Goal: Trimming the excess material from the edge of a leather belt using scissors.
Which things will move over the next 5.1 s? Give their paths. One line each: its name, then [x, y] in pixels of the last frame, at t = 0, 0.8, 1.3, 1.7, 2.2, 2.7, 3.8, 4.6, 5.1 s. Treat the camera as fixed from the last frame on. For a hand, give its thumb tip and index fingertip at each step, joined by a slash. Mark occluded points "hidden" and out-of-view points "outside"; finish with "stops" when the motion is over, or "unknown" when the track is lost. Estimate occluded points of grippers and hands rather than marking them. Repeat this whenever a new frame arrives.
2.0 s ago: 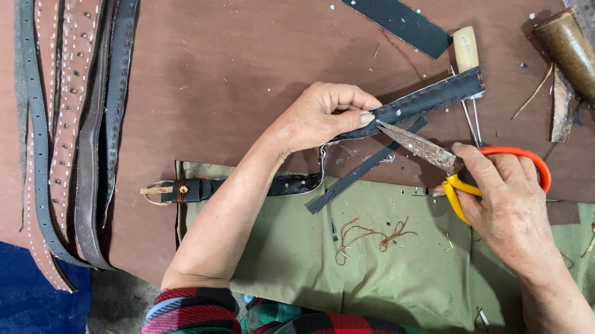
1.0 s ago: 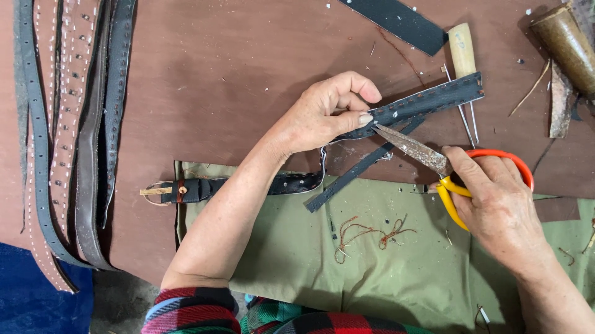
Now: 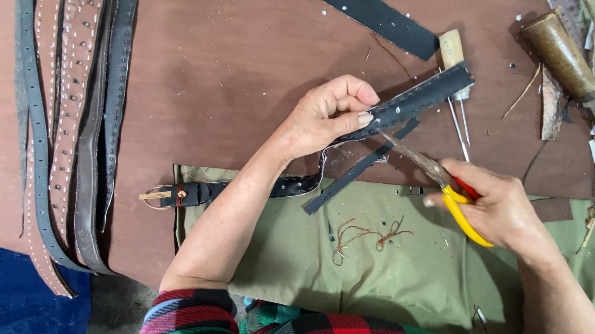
black leather belt with buckle: [338, 140] [332, 141] [332, 145] [333, 149] [332, 153] [332, 154] [330, 161] stops
scissors with red and yellow handles: [441, 178] [450, 187] [447, 190] [445, 195] [441, 199] [440, 199] [438, 206] [435, 206] [430, 205]
left hand: [368, 117]/[373, 104] [366, 126]/[379, 110] [365, 130]/[378, 116] [361, 138]/[377, 128] [359, 144]/[374, 136] [360, 145]/[375, 137] [359, 153]/[373, 147] stops
right hand: [428, 205]/[434, 171] [525, 198]/[426, 209] [513, 191]/[426, 217] [517, 193]/[427, 222] [498, 203]/[425, 225] [493, 208]/[423, 225] [478, 220]/[428, 233] [497, 202]/[421, 235] [483, 205]/[422, 233]

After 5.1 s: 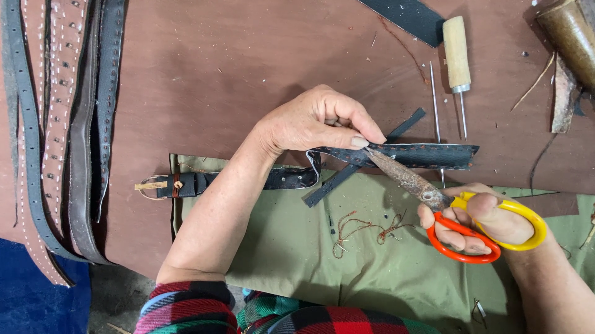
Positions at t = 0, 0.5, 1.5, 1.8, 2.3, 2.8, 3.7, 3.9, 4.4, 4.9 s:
black leather belt with buckle: [335, 153] [339, 144] [345, 152] [349, 153] [348, 155] [344, 141] [349, 150] stops
scissors with red and yellow handles: [435, 199] [456, 190] [459, 188] [455, 185] [453, 183] [477, 174] [462, 169] [469, 160] stops
left hand: [366, 144]/[380, 138] [379, 127]/[394, 116] [392, 132]/[404, 117] [394, 128]/[403, 117] [392, 127]/[401, 120] [383, 103]/[389, 95] [389, 110]/[399, 101] [387, 107]/[395, 99] [387, 109]/[396, 105] [387, 109]/[395, 107]
right hand: [491, 201]/[424, 227] [557, 195]/[433, 214] [550, 182]/[435, 216] [534, 171]/[433, 215] [519, 180]/[434, 216] [586, 182]/[447, 207] [443, 208]/[468, 152] [447, 179]/[478, 143] [455, 166]/[481, 140] [448, 168]/[473, 139]

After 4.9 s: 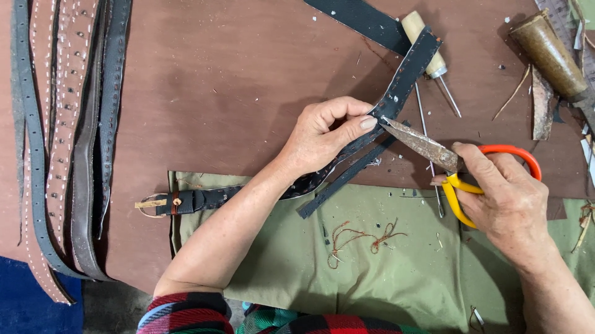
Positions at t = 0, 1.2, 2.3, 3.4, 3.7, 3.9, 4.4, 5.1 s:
black leather belt with buckle: [335, 161] [336, 159] [364, 178] [327, 145] [328, 145] [328, 145] [320, 138] [328, 146]
scissors with red and yellow handles: [453, 163] [442, 168] [505, 85] [417, 156] [418, 155] [418, 155] [425, 158] [421, 160]
left hand: [371, 121]/[379, 118] [371, 119]/[378, 116] [400, 162]/[416, 136] [347, 102]/[356, 77] [350, 103]/[357, 79] [350, 105]/[358, 80] [341, 113]/[360, 95] [348, 103]/[358, 88]
right hand: [436, 175]/[457, 147] [429, 177]/[447, 162] [439, 115]/[479, 123] [468, 169]/[394, 175] [471, 170]/[395, 173] [462, 169]/[396, 170] [472, 170]/[405, 178] [429, 178]/[402, 173]

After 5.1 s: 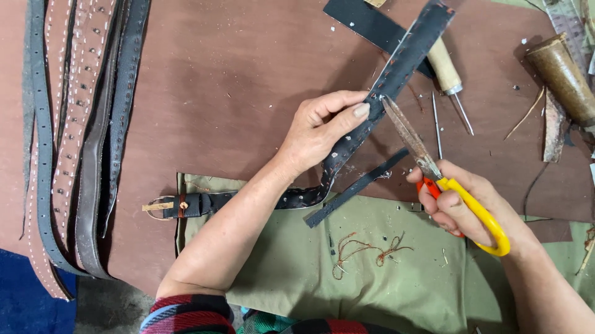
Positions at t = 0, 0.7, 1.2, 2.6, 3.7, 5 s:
black leather belt with buckle: [340, 152] [337, 152] [338, 151] [343, 161] [362, 166] [367, 167]
scissors with red and yellow handles: [431, 171] [439, 174] [441, 174] [424, 174] [417, 169] [412, 169]
left hand: [363, 111]/[374, 96] [365, 115]/[378, 115] [364, 118]/[377, 118] [365, 107]/[371, 108] [362, 114]/[368, 107] [368, 120]/[368, 122]
right hand: [439, 189]/[410, 183] [487, 187]/[416, 195] [466, 190]/[418, 191] [412, 213]/[414, 179] [395, 191]/[421, 157] [398, 183]/[420, 163]

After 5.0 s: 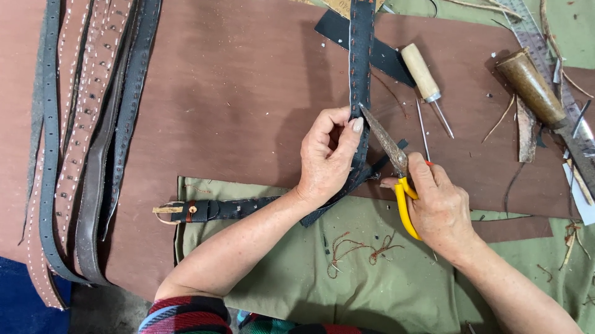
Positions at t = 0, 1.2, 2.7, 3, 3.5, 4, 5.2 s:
black leather belt with buckle: [358, 161] [376, 190] [389, 155] [369, 147] [359, 152] [362, 152] [323, 123]
scissors with red and yellow handles: [401, 167] [493, 118] [559, 117] [560, 111] [554, 127] [559, 128] [525, 120]
left hand: [357, 119]/[358, 121] [401, 166]/[410, 157] [272, 177]/[270, 165] [269, 168]/[254, 155] [265, 169]/[250, 157] [262, 167]/[253, 157] [317, 141]/[329, 139]
right hand: [388, 181]/[407, 161] [491, 129]/[467, 120] [503, 122]/[520, 129] [508, 119]/[539, 114] [501, 128]/[518, 143] [506, 132]/[524, 144] [484, 145]/[492, 121]

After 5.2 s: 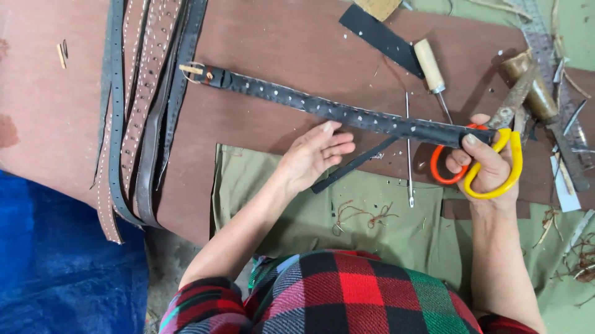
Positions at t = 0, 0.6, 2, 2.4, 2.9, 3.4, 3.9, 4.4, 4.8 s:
black leather belt with buckle: [337, 112] [335, 63] stops
scissors with red and yellow handles: [500, 122] [568, 120] [395, 128] [386, 127] [398, 129] [399, 126] [395, 127] [392, 122] [391, 128]
left hand: [330, 127]/[341, 125] [366, 69]/[369, 76] [365, 71]/[365, 77] [366, 71]/[367, 76] [367, 68]/[368, 74] [365, 71]/[369, 75] [364, 70]/[366, 73] [365, 71]/[370, 74] [362, 70]/[371, 75]
right hand: [466, 139]/[475, 120] [567, 128]/[552, 113] [428, 136]/[377, 138] [411, 133]/[369, 137] [382, 149]/[393, 128] [380, 149]/[406, 123] [376, 146]/[402, 123] [401, 122]/[383, 145] [403, 130]/[379, 138]

